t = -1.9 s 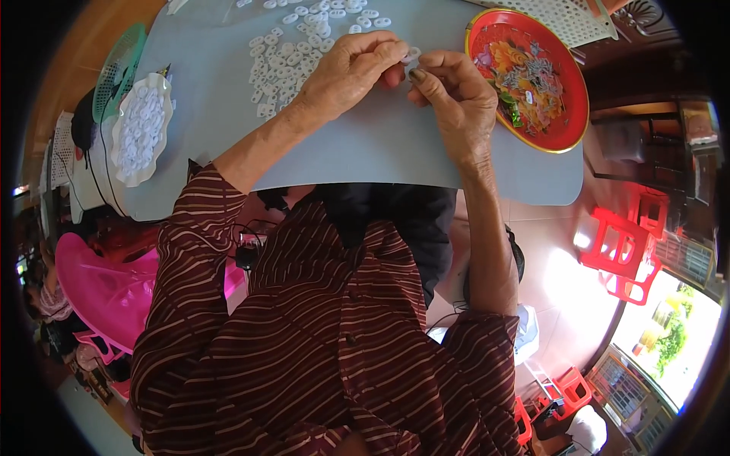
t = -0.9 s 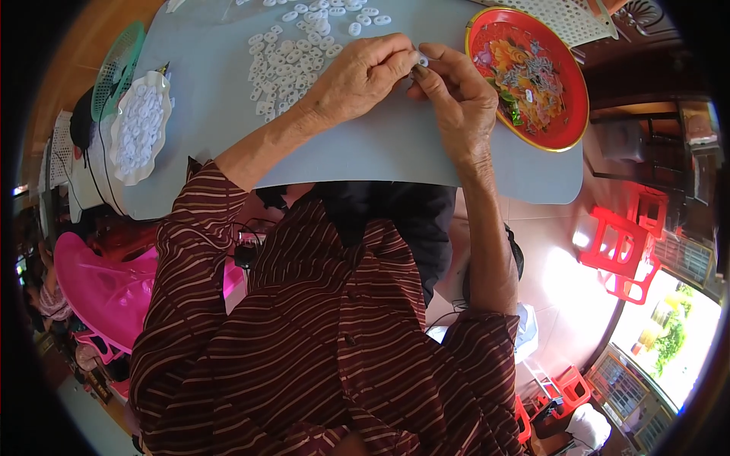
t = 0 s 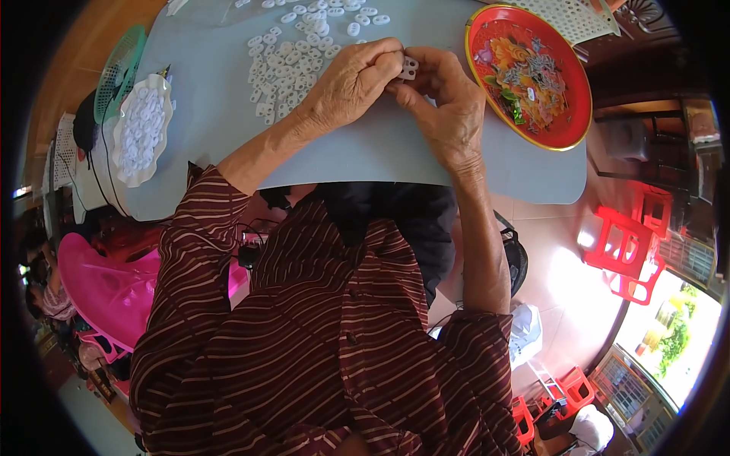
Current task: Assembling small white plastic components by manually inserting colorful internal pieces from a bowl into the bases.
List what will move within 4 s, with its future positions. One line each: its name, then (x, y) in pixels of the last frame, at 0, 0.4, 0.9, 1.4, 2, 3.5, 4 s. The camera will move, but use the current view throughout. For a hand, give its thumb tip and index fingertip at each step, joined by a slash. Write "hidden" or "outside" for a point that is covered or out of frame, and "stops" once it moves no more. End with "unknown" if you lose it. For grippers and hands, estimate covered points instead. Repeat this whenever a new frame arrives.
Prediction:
white plastic base with holes: hidden (360, 46) (360, 46) (360, 46) (360, 46) hidden (405, 54)
left hand: (397, 57)/(394, 68) (405, 67)/(391, 71) (404, 68)/(393, 75) (401, 66)/(395, 81) (431, 123)/(428, 119) (437, 156)/(433, 148) (391, 38)/(392, 66)
right hand: (393, 86)/(409, 56) (400, 90)/(411, 67) (403, 91)/(413, 73) (408, 88)/(413, 74) outside (348, 52)/(354, 49) (418, 59)/(412, 47)

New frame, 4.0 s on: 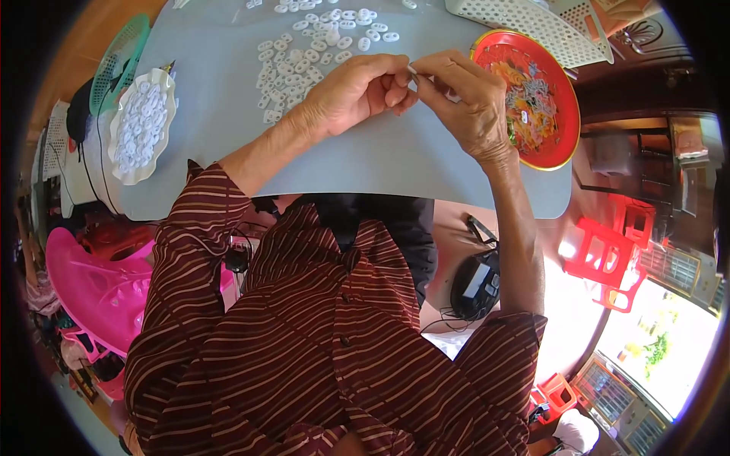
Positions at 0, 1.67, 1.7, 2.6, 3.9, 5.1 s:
white plastic base with holes: (412, 73) (411, 106) (410, 106) (404, 96) (416, 100) (416, 104)
left hand: (400, 57)/(398, 84) (407, 105)/(404, 111) (407, 105)/(404, 112) (405, 94)/(405, 104) (410, 100)/(409, 106) (410, 107)/(407, 110)
right hand: (424, 79)/(420, 67) (526, 55)/(522, 53) (528, 52)/(524, 50) (450, 92)/(446, 83) (429, 97)/(434, 81) (429, 100)/(432, 89)

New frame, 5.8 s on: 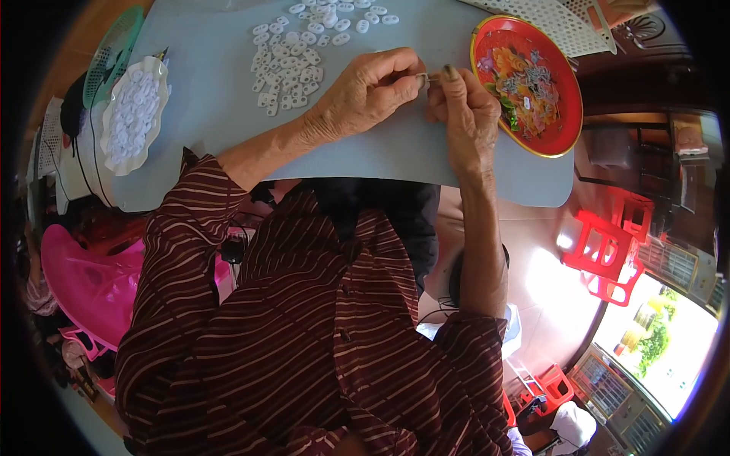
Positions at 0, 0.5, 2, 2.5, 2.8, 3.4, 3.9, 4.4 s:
white oval plastic cover: (363, 26) (363, 26) (374, 33) (423, 60) (421, 61) (425, 67) stops
left hand: (417, 85)/(410, 86) (422, 90)/(419, 88) (367, 36)/(376, 27) (416, 51)/(423, 51) (414, 50)/(422, 50) (423, 58)/(422, 55) (423, 63)/(412, 67) (415, 63)/(403, 70)
right hand: (442, 71)/(433, 84) (437, 75)/(434, 86) (415, 84)/(417, 79) (426, 79)/(436, 62) (425, 80)/(435, 61) (428, 80)/(437, 60) (433, 79)/(438, 59) (422, 82)/(433, 60)

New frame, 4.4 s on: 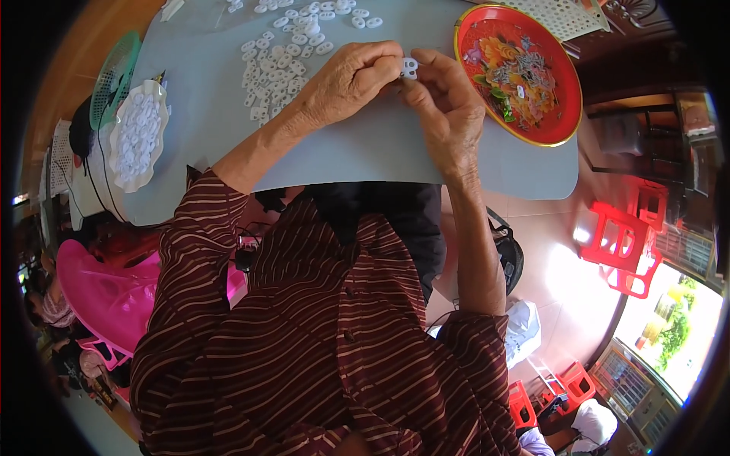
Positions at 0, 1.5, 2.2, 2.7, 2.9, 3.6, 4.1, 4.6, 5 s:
white plastic base with holes: (406, 73) (403, 84) (404, 88) stops
white oval plastic cover: (409, 66) (406, 75) (406, 83) stops
left hand: (396, 64)/(387, 72) (397, 70)/(387, 80) (394, 77)/(386, 86) stops
right hand: (407, 82)/(416, 58) (394, 91)/(404, 68) (397, 95)/(408, 82) (393, 99)/(406, 89) (393, 103)/(406, 90) (393, 103)/(407, 84) (397, 104)/(407, 88) (394, 98)/(403, 84) (393, 97)/(405, 83)

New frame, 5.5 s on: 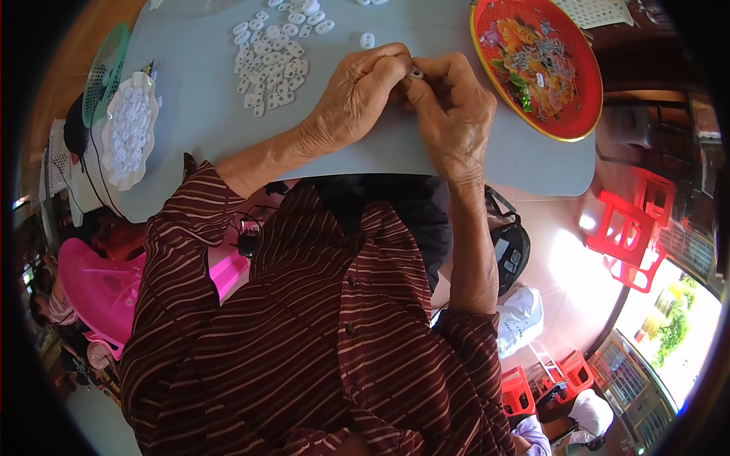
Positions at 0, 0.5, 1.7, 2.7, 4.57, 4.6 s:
white plastic base with holes: (367, 41) (367, 41) (376, 39) (402, 38) (374, 27) (378, 27)
left hand: (405, 57)/(400, 80) (408, 61)/(401, 80) (433, 99)/(423, 115) (396, 48)/(385, 59) (367, 26)/(377, 29) (370, 25)/(379, 28)
right hand: (407, 80)/(418, 70) (422, 71)/(422, 60) (392, 38)/(385, 30) (414, 35)/(413, 37) (394, 42)/(398, 36) (395, 41)/(400, 37)

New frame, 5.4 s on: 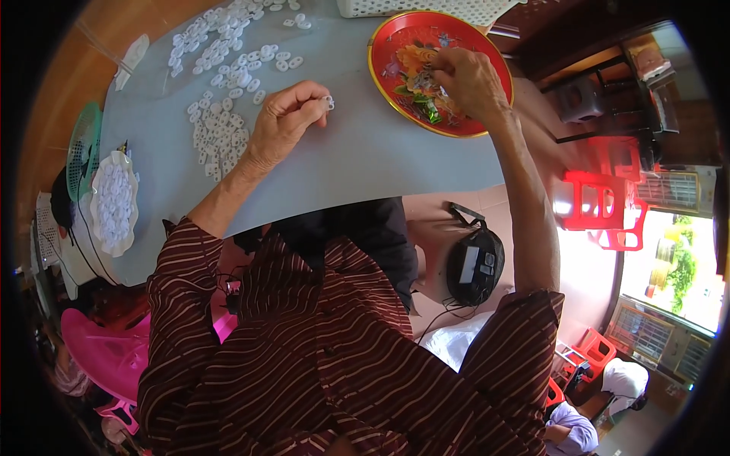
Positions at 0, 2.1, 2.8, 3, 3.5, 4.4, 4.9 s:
white plastic base with holes: (328, 101) (309, 92) (256, 76) (248, 73) (247, 77) (246, 115) (316, 109)
left hand: (325, 102)/(328, 107) (304, 94)/(308, 96) (254, 75)/(258, 78) (245, 73)/(249, 80) (242, 69)/(247, 77) (237, 120)/(244, 121) (311, 110)/(316, 113)
right hand: (437, 64)/(440, 61) (395, 68)/(409, 60) (359, 24)/(364, 16) (321, 38)/(324, 30) (332, 145)/(327, 134) (231, 175)/(229, 158) (342, 114)/(349, 102)

